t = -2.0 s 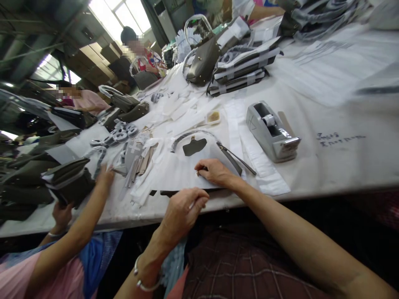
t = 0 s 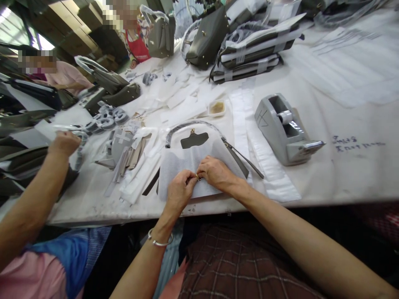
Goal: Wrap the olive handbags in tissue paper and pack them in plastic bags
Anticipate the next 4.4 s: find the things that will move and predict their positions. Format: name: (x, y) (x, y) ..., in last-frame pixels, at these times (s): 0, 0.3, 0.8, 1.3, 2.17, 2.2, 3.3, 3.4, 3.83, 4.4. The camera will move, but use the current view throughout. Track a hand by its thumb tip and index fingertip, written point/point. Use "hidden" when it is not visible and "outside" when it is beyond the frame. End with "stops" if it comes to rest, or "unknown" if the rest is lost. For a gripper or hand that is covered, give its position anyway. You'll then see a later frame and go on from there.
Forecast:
right hand: (200, 174)/(199, 179) (198, 175)/(198, 178) (200, 174)/(200, 179) (201, 174)/(200, 177) (200, 175)/(199, 178) (199, 175)/(199, 178) (200, 174)/(199, 177) (200, 173)/(199, 177) (201, 168)/(199, 171) (231, 236)/(226, 239)

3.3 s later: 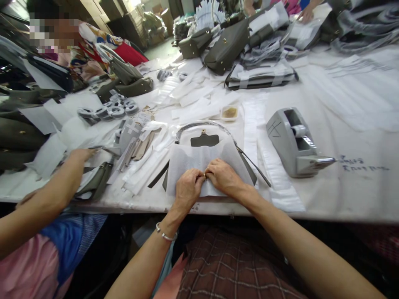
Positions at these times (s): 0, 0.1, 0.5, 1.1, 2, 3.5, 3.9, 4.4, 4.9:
left hand: (203, 176)/(203, 180) (204, 176)/(204, 180) (204, 176)/(204, 179) (205, 177)/(208, 175) (201, 176)/(202, 172) (200, 159)/(197, 155) (196, 154)/(194, 156) stops
right hand: (208, 173)/(206, 176) (207, 173)/(206, 176) (210, 168)/(208, 170) (237, 236)/(232, 239) (198, 165)/(193, 166) (202, 156)/(206, 156) (200, 155)/(210, 158) (204, 150)/(212, 153) (210, 138)/(216, 128)

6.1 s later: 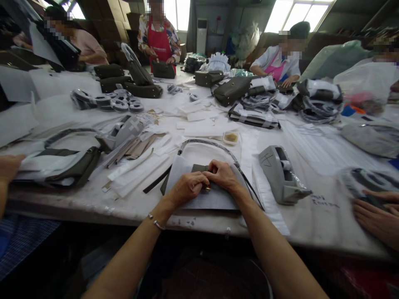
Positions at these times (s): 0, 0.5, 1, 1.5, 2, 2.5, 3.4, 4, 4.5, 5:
flat white foam pad: (203, 129) (203, 129) (203, 129) (203, 129) (203, 129) (203, 129) (203, 129) (203, 129) (192, 124) (197, 179)
left hand: (199, 183)/(209, 187) (208, 204)/(212, 195) (208, 205)/(209, 198) (207, 205)/(206, 203) (205, 205)/(206, 203) (208, 192)/(206, 187) (207, 200)/(207, 179) (210, 203)/(207, 180) (211, 203)/(207, 179) (206, 195)/(211, 179)
right hand: (204, 174)/(210, 174) (207, 172)/(208, 174) (207, 190)/(203, 190) (209, 190)/(206, 193) (207, 187)/(207, 189) (213, 173)/(214, 166) (205, 188)/(203, 166) (207, 142)/(204, 139) (205, 131)/(203, 128) (215, 188)/(202, 173)

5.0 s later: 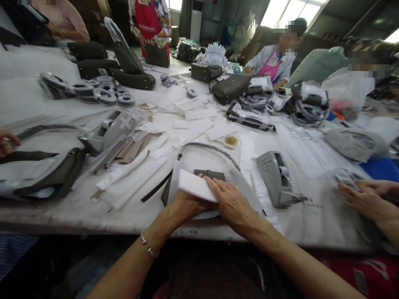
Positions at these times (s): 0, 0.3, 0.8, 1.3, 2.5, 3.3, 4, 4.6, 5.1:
olive handbag with wrapped handle: (208, 186) (208, 186) (208, 186) (208, 186) (208, 186) (208, 186) (208, 186) (209, 194) (207, 192)
flat white foam pad: (201, 187) (206, 188) (211, 199) (210, 196) (208, 198) (211, 198) (214, 204) (211, 208) (209, 202)
left hand: (209, 202)/(214, 186) (210, 203)/(211, 182) (187, 196)/(193, 176) (183, 199)/(199, 193) (177, 178)/(176, 167) (203, 214)/(211, 200) (207, 220)/(213, 208) outside outside
right hand: (220, 196)/(206, 180) (227, 191)/(214, 176) (220, 201)/(207, 187) (220, 205)/(211, 195) (216, 214)/(208, 194) (217, 214)/(211, 196) (220, 214)/(212, 199) (214, 219)/(206, 199) (215, 218)/(209, 195)

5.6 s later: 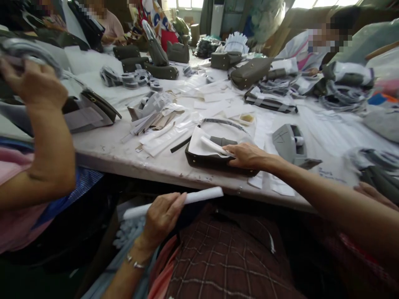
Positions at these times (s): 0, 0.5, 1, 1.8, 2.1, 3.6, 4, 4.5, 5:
olive handbag with wrapped handle: (221, 150) (222, 149) (222, 150) (222, 151) (222, 150) (219, 139) (219, 145) stops
white tissue paper sheet: (219, 151) (219, 149) (220, 152) (220, 154) (221, 153) (218, 142) (216, 148) stops
flat white foam pad: (221, 149) (223, 148) (224, 151) (225, 154) (223, 154) (220, 140) (220, 145) stops
white foam roll: (173, 203) (207, 162) (209, 162) (215, 164) (216, 165) (216, 151) (215, 157) (217, 156) (221, 157)
left hand: (178, 205)/(186, 195) (227, 172)/(227, 172) (212, 168)/(216, 164) (225, 171)/(230, 166) (223, 163)/(227, 154) (223, 148)/(227, 143) (219, 154)/(227, 150) stops
right hand: (230, 162)/(223, 151) (230, 166)/(225, 153) (233, 169)/(223, 154) (230, 162)/(223, 152) (236, 166)/(228, 154) (231, 150)/(225, 138) (249, 124)/(246, 117) (244, 118)/(245, 119) (255, 120)/(252, 119)

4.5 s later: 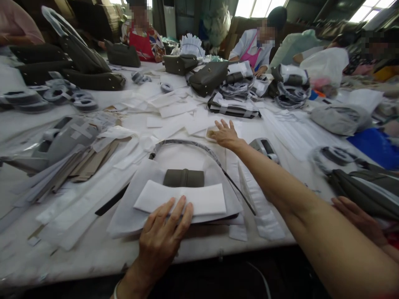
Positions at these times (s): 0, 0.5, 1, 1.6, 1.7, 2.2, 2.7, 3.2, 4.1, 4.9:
olive handbag with wrapped handle: (182, 191) (183, 192) (180, 195) (185, 189) (183, 190) (179, 182) (186, 180) (185, 186) (182, 189) (175, 187)
white tissue paper sheet: (178, 200) (179, 199) (176, 201) (176, 186) (174, 187) (170, 176) (178, 175) (178, 185) (176, 202) (169, 197)
flat white foam pad: (181, 199) (181, 200) (177, 199) (179, 182) (176, 183) (171, 174) (178, 174) (172, 188) (177, 201) (171, 198)
white foam roll: (178, 227) (184, 226) (181, 226) (189, 201) (188, 199) (184, 191) (189, 189) (193, 197) (182, 228) (178, 222)
left hand: (181, 221)/(192, 208) (179, 221)/(193, 206) (172, 223)/(190, 206) (168, 210)/(168, 193) (168, 209)/(164, 192) (166, 206)/(153, 190) (169, 204)/(159, 186) (171, 208)/(176, 190) (179, 221)/(190, 207) (174, 214)/(184, 201)
right hand: (211, 136)/(213, 135) (223, 138)/(220, 136) (233, 176)/(235, 174) (231, 191)/(230, 191) (228, 209)/(227, 209) (200, 184)/(202, 168) (223, 187)/(221, 176) (221, 227)/(218, 214) (199, 164)/(199, 167) (194, 155)/(196, 153)

